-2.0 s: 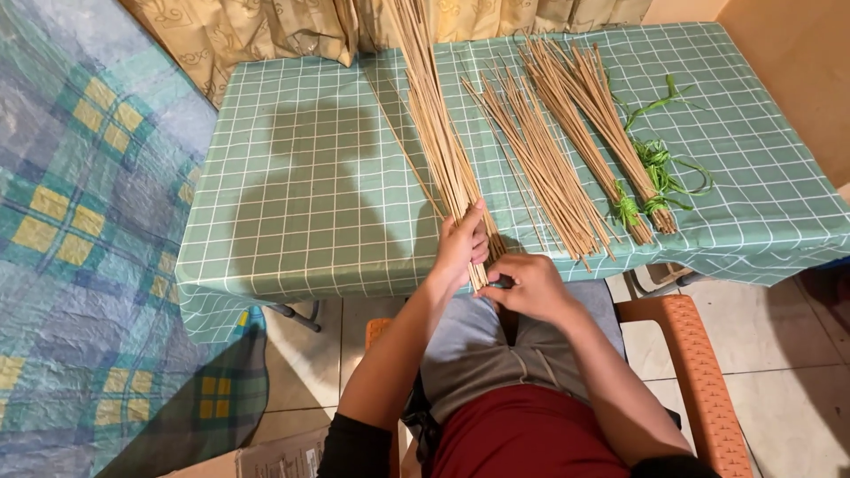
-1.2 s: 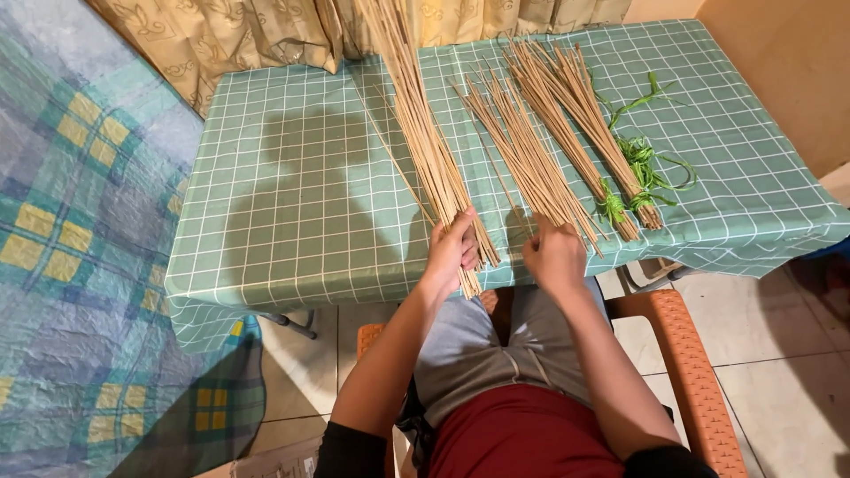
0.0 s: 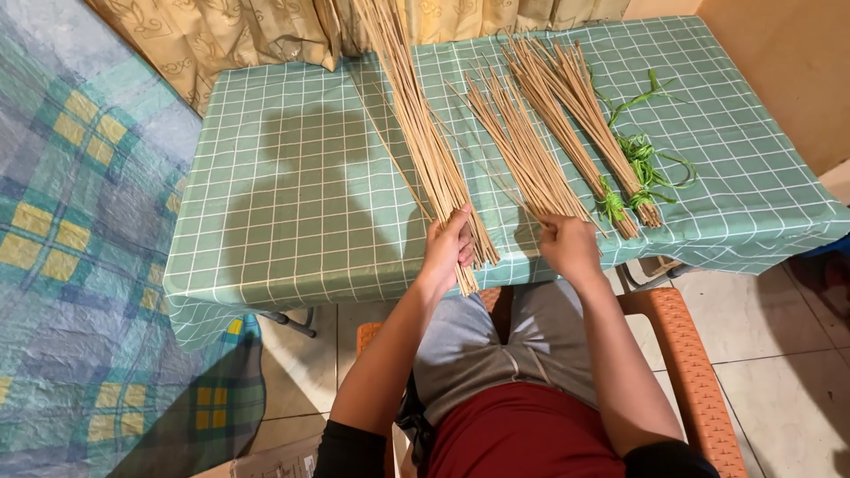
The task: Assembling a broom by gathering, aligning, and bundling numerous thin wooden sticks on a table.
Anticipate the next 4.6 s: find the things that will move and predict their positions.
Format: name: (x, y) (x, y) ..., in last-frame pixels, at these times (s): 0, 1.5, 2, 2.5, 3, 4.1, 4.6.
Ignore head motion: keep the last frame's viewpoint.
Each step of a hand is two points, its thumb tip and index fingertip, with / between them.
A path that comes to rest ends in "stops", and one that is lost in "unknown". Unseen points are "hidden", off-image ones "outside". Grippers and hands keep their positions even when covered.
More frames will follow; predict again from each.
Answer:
large untied bundle of thin wooden sticks: (420, 135) (436, 133) (440, 134) (430, 129) (436, 136) (419, 130) (375, 151)
left hand: (466, 201)/(456, 233) (481, 215)/(465, 232) (480, 211)/(467, 225) (470, 211)/(458, 225) (479, 209)/(469, 223) (476, 203)/(466, 225) (434, 193)/(446, 223)
right hand: (545, 238)/(534, 224) (557, 219)/(570, 217) (588, 195)/(589, 191) (470, 272)/(471, 270) (546, 214)/(557, 206) (470, 271)/(468, 270) (521, 247)/(501, 259)

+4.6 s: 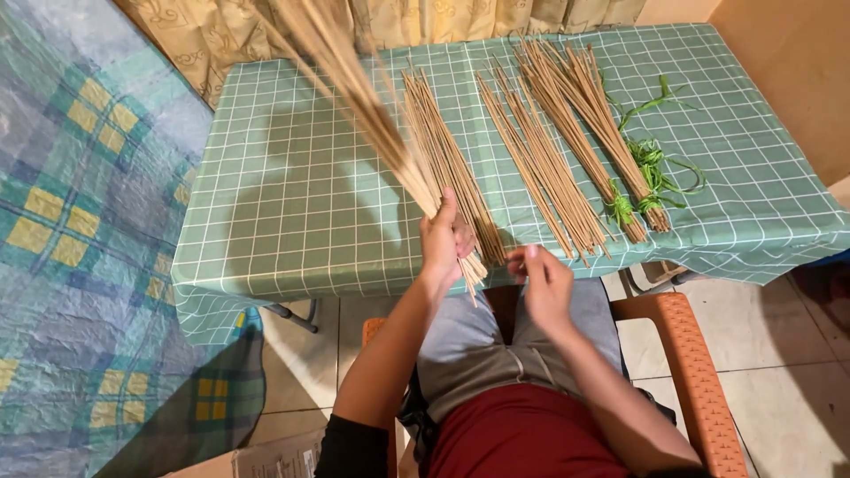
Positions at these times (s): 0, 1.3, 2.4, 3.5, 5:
large untied bundle of thin wooden sticks: (388, 143) (434, 131) (440, 129) (432, 129) (443, 133)
left hand: (444, 188)/(455, 218) (489, 206)/(470, 229) (489, 207)/(470, 230) (478, 201)/(469, 234) (480, 220)/(467, 229)
right hand: (529, 245)/(508, 256) (588, 207)/(586, 211) (617, 190)/(616, 190) (534, 225)/(551, 231) (476, 259)/(479, 264)

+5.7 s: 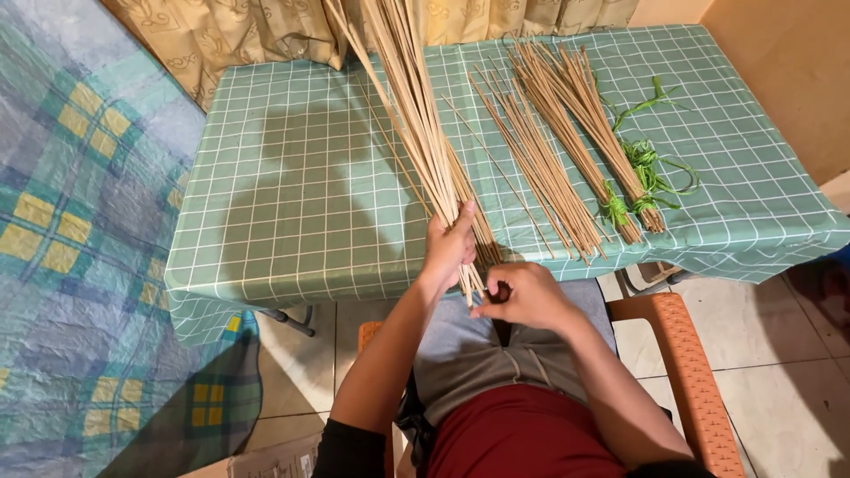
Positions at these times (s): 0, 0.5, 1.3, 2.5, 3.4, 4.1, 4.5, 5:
large untied bundle of thin wooden sticks: (424, 139) (415, 143) (423, 137) (457, 136) (445, 173) (435, 155) (426, 176) (462, 143)
left hand: (468, 200)/(465, 216) (471, 197)/(461, 228) (477, 208)/(455, 223) (514, 237)/(501, 246) (499, 219)/(477, 260) (497, 220)/(479, 254) (472, 205)/(467, 220) (514, 231)/(524, 235)
right hand: (477, 317)/(495, 298) (484, 292)/(498, 292) (470, 306)/(482, 293) (470, 289)/(473, 302) (472, 312)/(468, 299) (482, 303)/(481, 288) (472, 314)/(467, 305) (475, 268)/(473, 258)

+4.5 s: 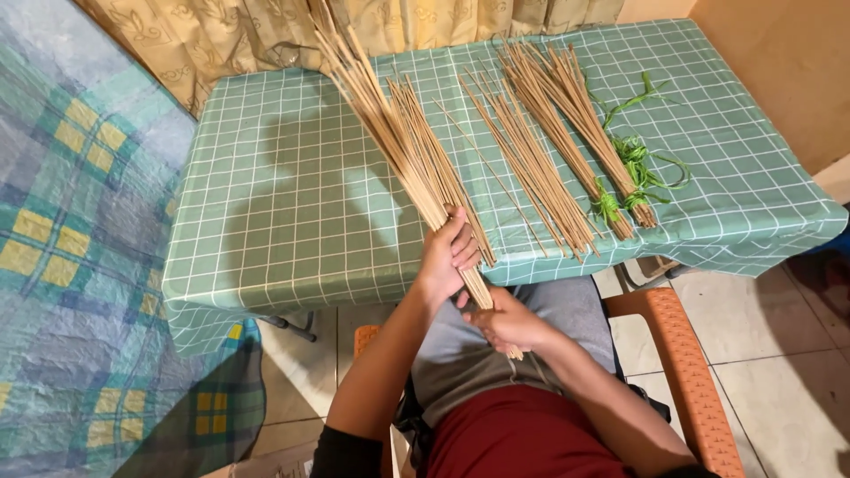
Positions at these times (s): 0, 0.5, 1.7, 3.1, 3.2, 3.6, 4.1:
large untied bundle of thin wooden sticks: (416, 179) (449, 145) (431, 140) stops
left hand: (461, 206)/(456, 222) (503, 231)/(513, 235) (419, 199)/(463, 218) (463, 202)/(459, 222) (465, 203)/(459, 224) (465, 203)/(458, 223) (452, 200)/(464, 221)
right hand: (466, 314)/(461, 306) (467, 268)/(465, 259) (539, 224)/(536, 199) (548, 240)/(557, 231) (549, 240)/(556, 231) (562, 231)/(566, 234) (582, 208)/(586, 193)

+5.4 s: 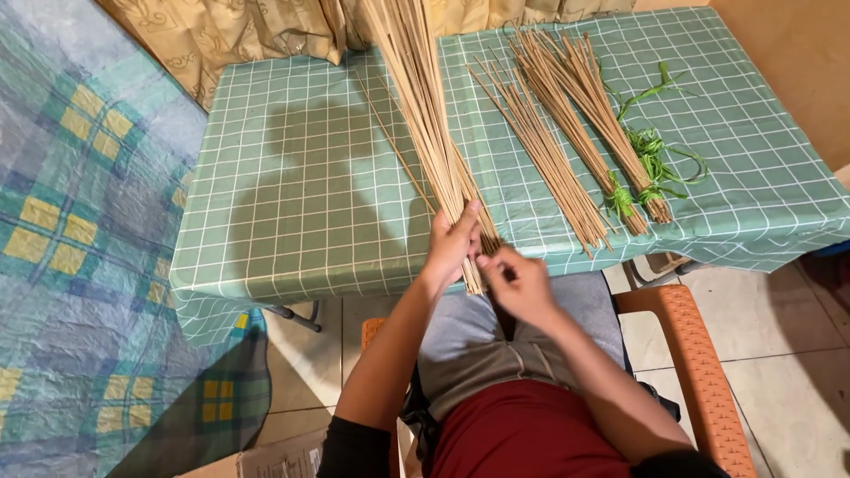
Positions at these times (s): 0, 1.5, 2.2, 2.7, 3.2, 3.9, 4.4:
large untied bundle of thin wooden sticks: (430, 137) (424, 134) (412, 128) (411, 129) (420, 129) stops
left hand: (472, 200)/(470, 214) (470, 194)/(461, 214) (468, 193)/(456, 222) (468, 195)/(457, 221) (471, 196)/(459, 222) (488, 210)/(469, 221) (481, 205)/(469, 210)
right hand: (479, 263)/(487, 275) (475, 293)/(474, 262) (577, 236)/(583, 227) (611, 213)/(607, 194) (613, 213)/(610, 193) (476, 271)/(480, 246) (471, 272)/(471, 259)

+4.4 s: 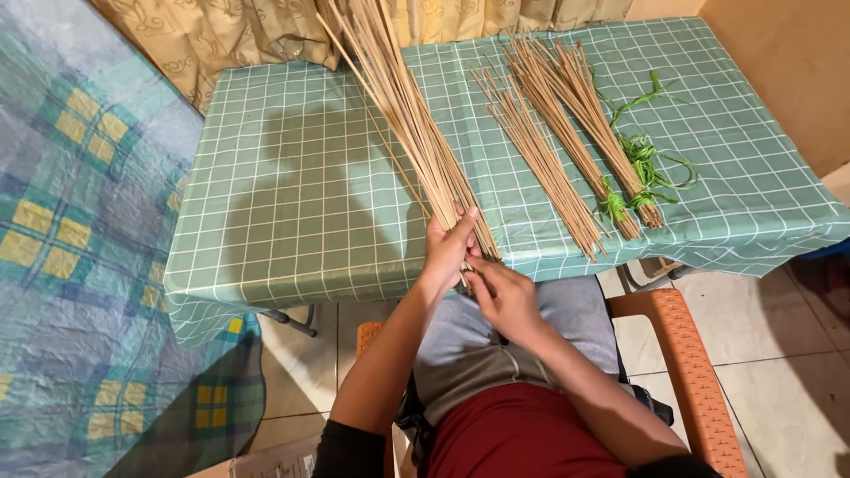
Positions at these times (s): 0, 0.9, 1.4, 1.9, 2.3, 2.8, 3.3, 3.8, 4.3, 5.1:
large untied bundle of thin wooden sticks: (414, 139) (409, 143) (405, 144) (391, 145) (393, 139) (396, 135) (421, 137) (414, 141) (400, 144) (403, 141)
left hand: (474, 210)/(463, 215) (471, 209)/(454, 213) (471, 208)/(454, 213) (467, 211)/(449, 218) (471, 212)/(452, 217) (470, 212)/(453, 215) (481, 209)/(467, 220) (479, 222)/(470, 226) (451, 195)/(455, 208) (467, 204)/(459, 215)
right hand: (465, 277)/(464, 264) (469, 290)/(473, 255) (469, 302)/(474, 253) (493, 271)/(496, 247) (569, 242)/(579, 236) (600, 222)/(600, 219) (484, 268)/(483, 263) (478, 273)/(480, 264) (480, 279)/(503, 274) (478, 311)/(477, 269)

